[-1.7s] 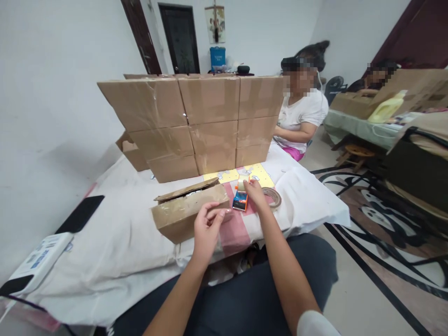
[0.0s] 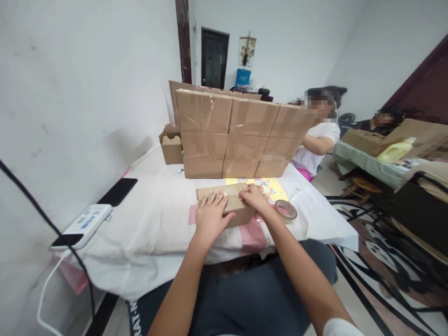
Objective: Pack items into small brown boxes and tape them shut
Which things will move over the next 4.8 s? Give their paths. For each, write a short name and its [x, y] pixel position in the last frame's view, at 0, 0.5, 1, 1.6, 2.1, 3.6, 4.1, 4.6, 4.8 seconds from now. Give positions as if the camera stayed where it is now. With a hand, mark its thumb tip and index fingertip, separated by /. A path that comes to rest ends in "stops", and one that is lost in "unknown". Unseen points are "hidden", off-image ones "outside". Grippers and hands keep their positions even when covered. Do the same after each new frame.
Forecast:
small brown cardboard box: [225, 205] [226, 204] [225, 205] [225, 204] [225, 208] [317, 177] [299, 170] stops
right hand: [242, 195]/[242, 201] [238, 195]/[243, 201] [241, 194]/[244, 194] [241, 201]/[237, 196] [242, 200]/[239, 194] [323, 192]/[349, 188] [297, 172]/[315, 173] [225, 162]/[225, 157] [167, 166]/[169, 158]

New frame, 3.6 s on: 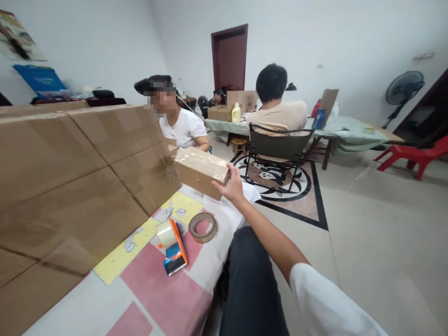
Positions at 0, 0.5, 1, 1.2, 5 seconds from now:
small brown cardboard box: [202, 172] [191, 169] stops
right hand: [214, 184]/[227, 165] [188, 173]/[203, 163] [7, 293]/[6, 277] outside outside

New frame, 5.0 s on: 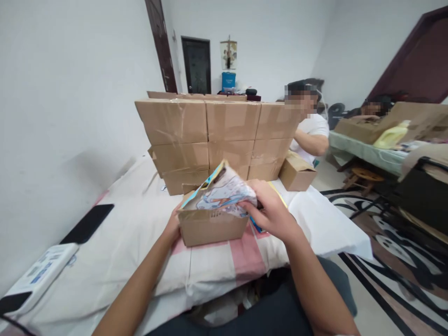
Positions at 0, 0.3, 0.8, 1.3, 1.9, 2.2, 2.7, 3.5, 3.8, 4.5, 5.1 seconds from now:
orange and blue tape dispenser: [258, 224] [258, 224] [258, 224] [258, 224] [258, 224] [258, 224] [258, 224] [258, 224] [258, 224] [259, 213] [285, 207]
small brown cardboard box: [212, 222] [217, 219] [214, 222] [218, 221] [220, 222] [220, 216] [221, 219] [221, 218] [224, 221] stops
colorful snack bag: [221, 193] [270, 172] [214, 212] [211, 220] [219, 217] [219, 217] [219, 217] hidden hidden hidden hidden
left hand: [194, 205]/[194, 200] [192, 205]/[194, 202] [195, 209]/[196, 206] [192, 206]/[196, 209] [201, 240]/[201, 229] [180, 230]/[186, 208] [184, 238]/[193, 225] [183, 224]/[174, 209] [192, 225]/[206, 209] [213, 232]/[209, 217] [257, 243]/[255, 235]
right hand: [241, 202]/[237, 194] [252, 193]/[251, 184] [228, 214]/[231, 215] [226, 218]/[220, 215] [246, 200]/[248, 186] [246, 199]/[249, 182] [247, 200]/[245, 201] [245, 195]/[242, 182] [243, 202]/[242, 209] [252, 207]/[255, 207] [295, 193]/[285, 190]

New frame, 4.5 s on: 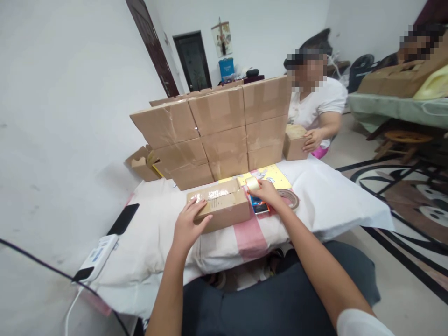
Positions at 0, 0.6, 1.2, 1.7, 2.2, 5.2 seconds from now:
orange and blue tape dispenser: [257, 196] [272, 185] [280, 185] [277, 190] [269, 197] [261, 185]
left hand: [210, 215]/[206, 203] [247, 221]/[247, 215] [272, 223]/[271, 233] [273, 224]/[274, 238] [265, 225]/[265, 238] [252, 231]/[255, 231]
right hand: [249, 191]/[252, 190] [274, 170]/[268, 169] [292, 170]/[282, 180] [290, 174]/[278, 178] [281, 181]/[270, 178] [263, 169]/[258, 173]

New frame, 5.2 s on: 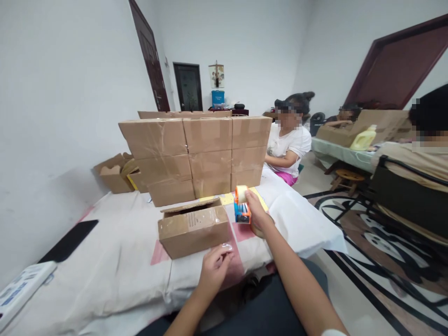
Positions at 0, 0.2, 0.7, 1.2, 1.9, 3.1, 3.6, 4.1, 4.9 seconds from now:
orange and blue tape dispenser: [242, 205] [235, 214] [233, 209] stops
small brown cardboard box: [194, 230] [194, 230] [194, 230] [194, 230] [194, 230] [197, 215] [196, 219] [197, 221] [198, 222]
left hand: [231, 254]/[234, 254] [222, 250]/[225, 249] [212, 244]/[216, 245] [220, 243]/[223, 244] [206, 246]/[202, 230] [202, 222]/[201, 209] [200, 227]/[202, 212] [206, 230]/[209, 214] [205, 229]/[210, 215]
right hand: [245, 191]/[240, 193] [235, 198]/[234, 202] [238, 197]/[238, 190] [218, 237]/[213, 239] [212, 232]/[209, 235] [205, 202]/[207, 206] [205, 205]/[207, 209] [207, 208]/[211, 208] [212, 202]/[215, 198]

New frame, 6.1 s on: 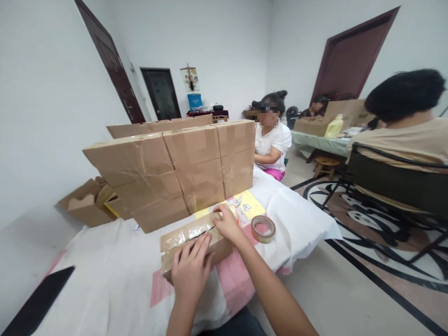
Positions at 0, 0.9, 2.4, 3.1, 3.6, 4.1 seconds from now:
small brown cardboard box: [196, 245] [259, 196] hidden hidden hidden [214, 186]
small brown cardboard box: [85, 203] [85, 203] [85, 203] [87, 195] [73, 200] [1, 275]
yellow snack box: [109, 208] [109, 208] [109, 208] [111, 194] [103, 200] [72, 262]
left hand: [208, 250]/[211, 235] [160, 271]/[158, 268] [100, 217]/[69, 221] [102, 208]/[71, 215] [88, 211]/[49, 217] [22, 305]/outside
right hand: [215, 219]/[213, 213] [280, 221]/[291, 198] [85, 219]/[92, 209] [101, 206]/[113, 194] [98, 205]/[101, 197] [64, 277]/[48, 266]

